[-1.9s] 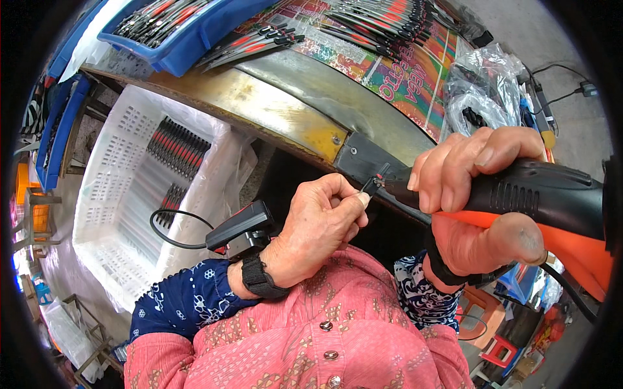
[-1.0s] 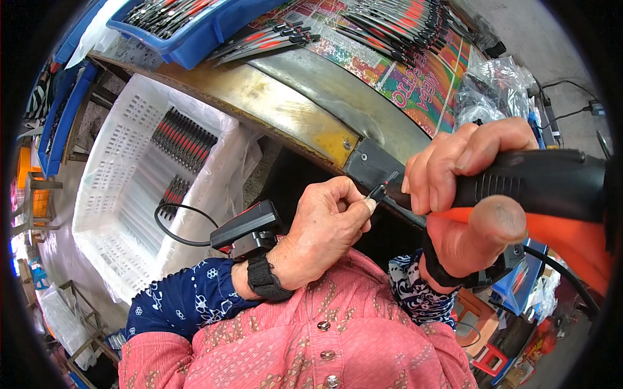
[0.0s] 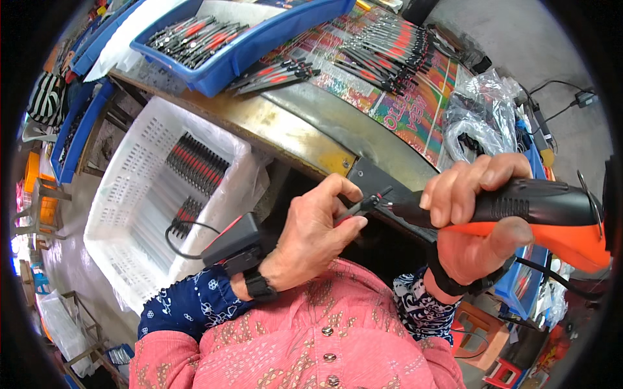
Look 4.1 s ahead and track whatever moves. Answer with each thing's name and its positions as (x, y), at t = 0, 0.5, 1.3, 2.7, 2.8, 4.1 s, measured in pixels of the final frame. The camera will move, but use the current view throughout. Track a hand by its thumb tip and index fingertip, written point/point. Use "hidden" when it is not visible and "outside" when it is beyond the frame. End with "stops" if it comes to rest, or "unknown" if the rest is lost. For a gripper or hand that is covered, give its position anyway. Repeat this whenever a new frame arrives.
black and orange electric screwdriver: (511, 214) (532, 228) (532, 217) (508, 218) (507, 218) (484, 188)
black and red drawing compass: (349, 213) (293, 89) hidden (320, 98) stops
black and red drawing compass: hidden hidden (365, 77) (369, 214) stops
left hand: (360, 215)/(355, 199) (295, 94)/(299, 81) (368, 86)/(368, 80) (374, 214)/(370, 219) stops
right hand: (523, 243)/(487, 167) (486, 242)/(499, 187) (514, 223)/(496, 184) (509, 264)/(479, 179) (509, 262)/(478, 179) (475, 205)/(448, 152)

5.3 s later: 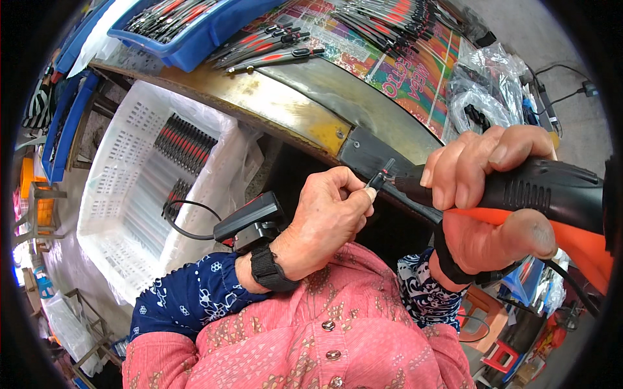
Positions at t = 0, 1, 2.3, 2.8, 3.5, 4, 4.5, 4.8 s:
black and orange electric screwdriver: (531, 202) (516, 189) (552, 242) (547, 228) (542, 213) (542, 211) (548, 230) (547, 237)
black and red drawing compass: (367, 191) hidden (293, 67) (300, 47) hidden hidden hidden (287, 56)
black and red drawing compass: hidden hidden hidden hidden (361, 40) (363, 51) (397, 53) (380, 151)
right hand: (556, 259)/(496, 135) (535, 252)/(479, 138) (549, 275)/(520, 188) (495, 248)/(522, 186) (492, 230)/(518, 177) (495, 227)/(517, 176) (500, 258)/(532, 191) (543, 301)/(532, 202)

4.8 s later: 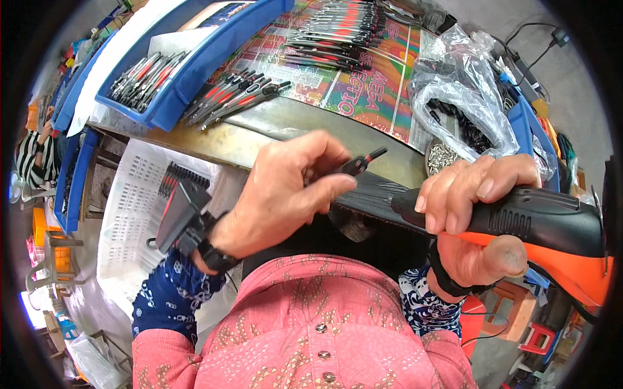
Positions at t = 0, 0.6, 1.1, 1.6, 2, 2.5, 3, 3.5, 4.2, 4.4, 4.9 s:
black and orange electric screwdriver: (514, 226) (476, 223) (458, 204) (444, 196) (441, 190) (436, 194) (415, 185) (391, 155) (402, 172) (444, 195) (512, 222)
black and red drawing compass: (336, 173) (328, 229) (333, 218) (334, 214) (334, 213) (334, 212) (334, 213) (334, 213) (333, 213) (329, 214) (255, 123)
left hand: (347, 181)/(344, 165) (338, 211)/(337, 211) (341, 210)/(339, 211) (342, 213)/(339, 216) (344, 213)/(339, 217) (343, 212)/(339, 215) (343, 212)/(339, 215) (341, 211)/(337, 218) (341, 212)/(337, 218) (338, 216)/(334, 212) (273, 123)/(266, 112)
right hand: (519, 301)/(490, 188) (479, 294)/(436, 169) (464, 267)/(416, 152) (462, 257)/(406, 144) (462, 250)/(401, 141) (439, 257)/(392, 134) (430, 253)/(387, 133) (340, 196)/(370, 122) (328, 208)/(361, 135) (386, 239)/(390, 139) (461, 259)/(468, 174)

